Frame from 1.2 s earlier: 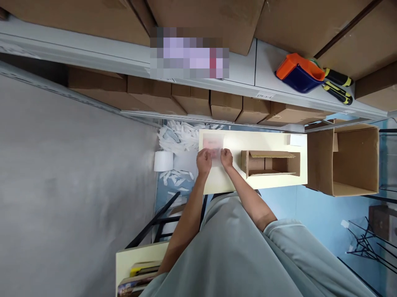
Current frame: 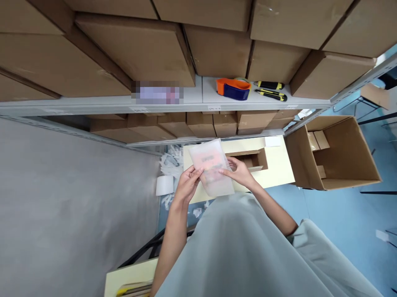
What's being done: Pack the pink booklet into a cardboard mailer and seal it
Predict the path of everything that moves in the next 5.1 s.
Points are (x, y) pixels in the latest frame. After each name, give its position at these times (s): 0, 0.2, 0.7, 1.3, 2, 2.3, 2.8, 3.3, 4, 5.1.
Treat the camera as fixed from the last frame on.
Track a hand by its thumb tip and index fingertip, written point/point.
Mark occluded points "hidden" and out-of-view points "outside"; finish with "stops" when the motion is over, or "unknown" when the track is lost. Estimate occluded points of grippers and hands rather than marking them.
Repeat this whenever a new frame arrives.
small cardboard mailer box: (249, 160) (249, 160) (249, 160) (238, 162) (239, 163) (240, 163) (242, 161) stops
pink booklet with translucent wrap: (211, 166) (232, 167) (250, 164) (250, 152) (234, 166) (237, 165) (242, 159) (242, 159) hidden hidden
left hand: (203, 168)/(204, 164) (224, 167)/(224, 164) (244, 165)/(240, 161) (231, 174)/(234, 170) (232, 177)/(235, 175) (233, 175)/(233, 176) (233, 173)/(229, 162) (236, 169)/(218, 153) (226, 164)/(221, 158) (223, 162)/(223, 160)
right hand: (217, 171)/(222, 159) (240, 164)/(239, 166) (255, 161)/(256, 164) (259, 152)/(258, 156) (241, 165)/(241, 167) (247, 162)/(243, 161) (259, 150)/(255, 145) (256, 151)/(253, 147) (254, 157)/(253, 157) (257, 158)/(254, 155)

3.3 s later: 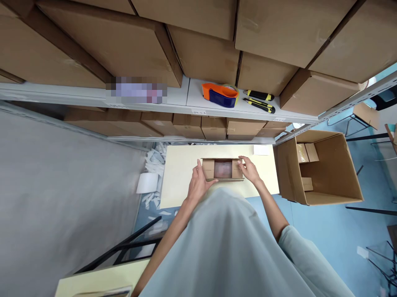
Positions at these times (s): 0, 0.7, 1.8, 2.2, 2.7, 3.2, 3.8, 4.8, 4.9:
orange and blue tape dispenser: (220, 95) (220, 95) (220, 95) (220, 95) (211, 91) (219, 109) (227, 164) (221, 187) (222, 190)
left hand: (217, 179)/(199, 160) (206, 172)/(203, 165) (205, 170)/(205, 167) (208, 153)/(210, 151) (209, 104)/(213, 102) (207, 138)/(209, 133) (214, 182)/(217, 178) (204, 183)/(207, 185) (205, 183)/(208, 185)
right hand: (239, 162)/(238, 157) (238, 168)/(237, 167) (241, 168)/(238, 165) (238, 150)/(235, 146) (222, 102)/(218, 92) (220, 121)/(221, 113) (217, 178)/(219, 172) (219, 202)/(220, 191) (218, 202)/(220, 191)

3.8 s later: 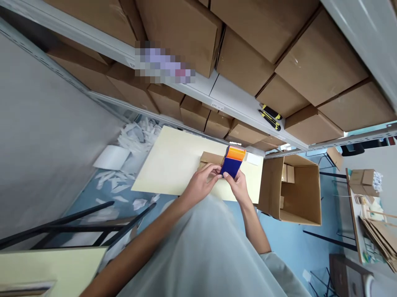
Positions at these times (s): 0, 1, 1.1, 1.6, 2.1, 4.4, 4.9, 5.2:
orange and blue tape dispenser: (233, 162) (219, 183) (218, 185) (217, 192) (227, 181) (231, 170) (260, 177) (261, 178)
left hand: (220, 174)/(222, 172) (216, 171)/(215, 175) (216, 172)/(214, 175) (205, 177)/(204, 180) (187, 162)/(187, 164) unknown
right hand: (224, 172)/(223, 167) (216, 195)/(217, 185) (214, 196)/(216, 186) (215, 199)/(217, 198) (223, 185)/(232, 188) (226, 175)/(232, 175) (260, 180)/(263, 185) (260, 181)/(262, 184)

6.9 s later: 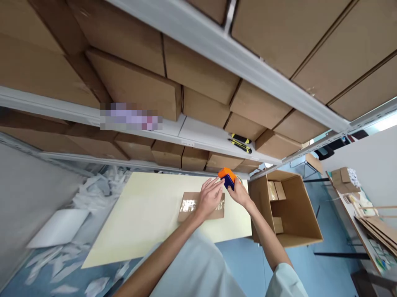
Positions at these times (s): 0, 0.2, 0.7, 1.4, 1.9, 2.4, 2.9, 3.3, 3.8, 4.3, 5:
small cardboard mailer box: (200, 206) (200, 206) (200, 206) (204, 208) (203, 209) (204, 208) (190, 208) (182, 216) stops
orange and blue tape dispenser: (228, 178) (217, 153) (205, 133) (210, 135) stops
left hand: (221, 188)/(227, 181) (215, 172)/(221, 161) (206, 161)/(205, 146) (192, 206)/(174, 198) (196, 202)/(185, 197) (197, 202)/(187, 195) (178, 202)/(170, 193) (171, 210)/(158, 204) (171, 211)/(158, 205) (170, 210)/(157, 205) (160, 214)/(152, 208)
right hand: (229, 186)/(231, 180) (220, 162)/(220, 155) (209, 138)/(210, 134) (212, 203)/(227, 195) (222, 197)/(221, 195) (225, 197)/(221, 195) (214, 196)/(213, 191) (206, 201)/(206, 198) (206, 202)/(207, 199) unknown

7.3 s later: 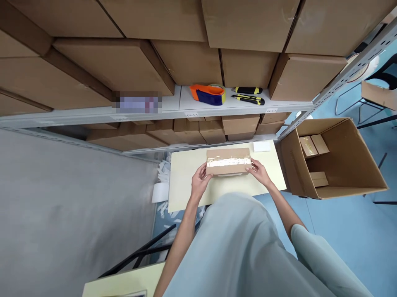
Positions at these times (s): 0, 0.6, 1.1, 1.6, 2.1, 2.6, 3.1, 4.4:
small cardboard mailer box: (229, 161) (230, 177) (230, 176) (230, 170) stops
left hand: (211, 173)/(206, 163) (213, 171)/(210, 166) (213, 171)/(213, 165) (219, 163)/(218, 159) (251, 155)/(251, 157) (255, 153)/(255, 155) (251, 153)/(252, 154) (251, 153)/(252, 154)

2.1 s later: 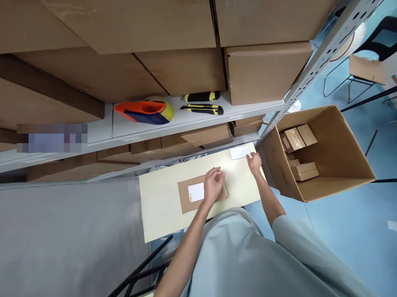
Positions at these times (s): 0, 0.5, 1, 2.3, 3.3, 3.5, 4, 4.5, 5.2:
left hand: (223, 174)/(224, 176) (227, 172)/(228, 173) (222, 172)/(223, 173) (222, 172)/(224, 172) (221, 173)/(223, 173) (221, 173)/(223, 173) (222, 172)/(224, 172) (223, 172)/(225, 172) (224, 168)/(225, 166)
right hand: (248, 154)/(249, 154) (249, 155)/(250, 155) (248, 153)/(250, 154) (246, 152)/(249, 153) (251, 150)/(250, 151) (250, 149)/(249, 151) (246, 148)/(245, 150) (242, 150)/(240, 152) (237, 151)/(237, 153)

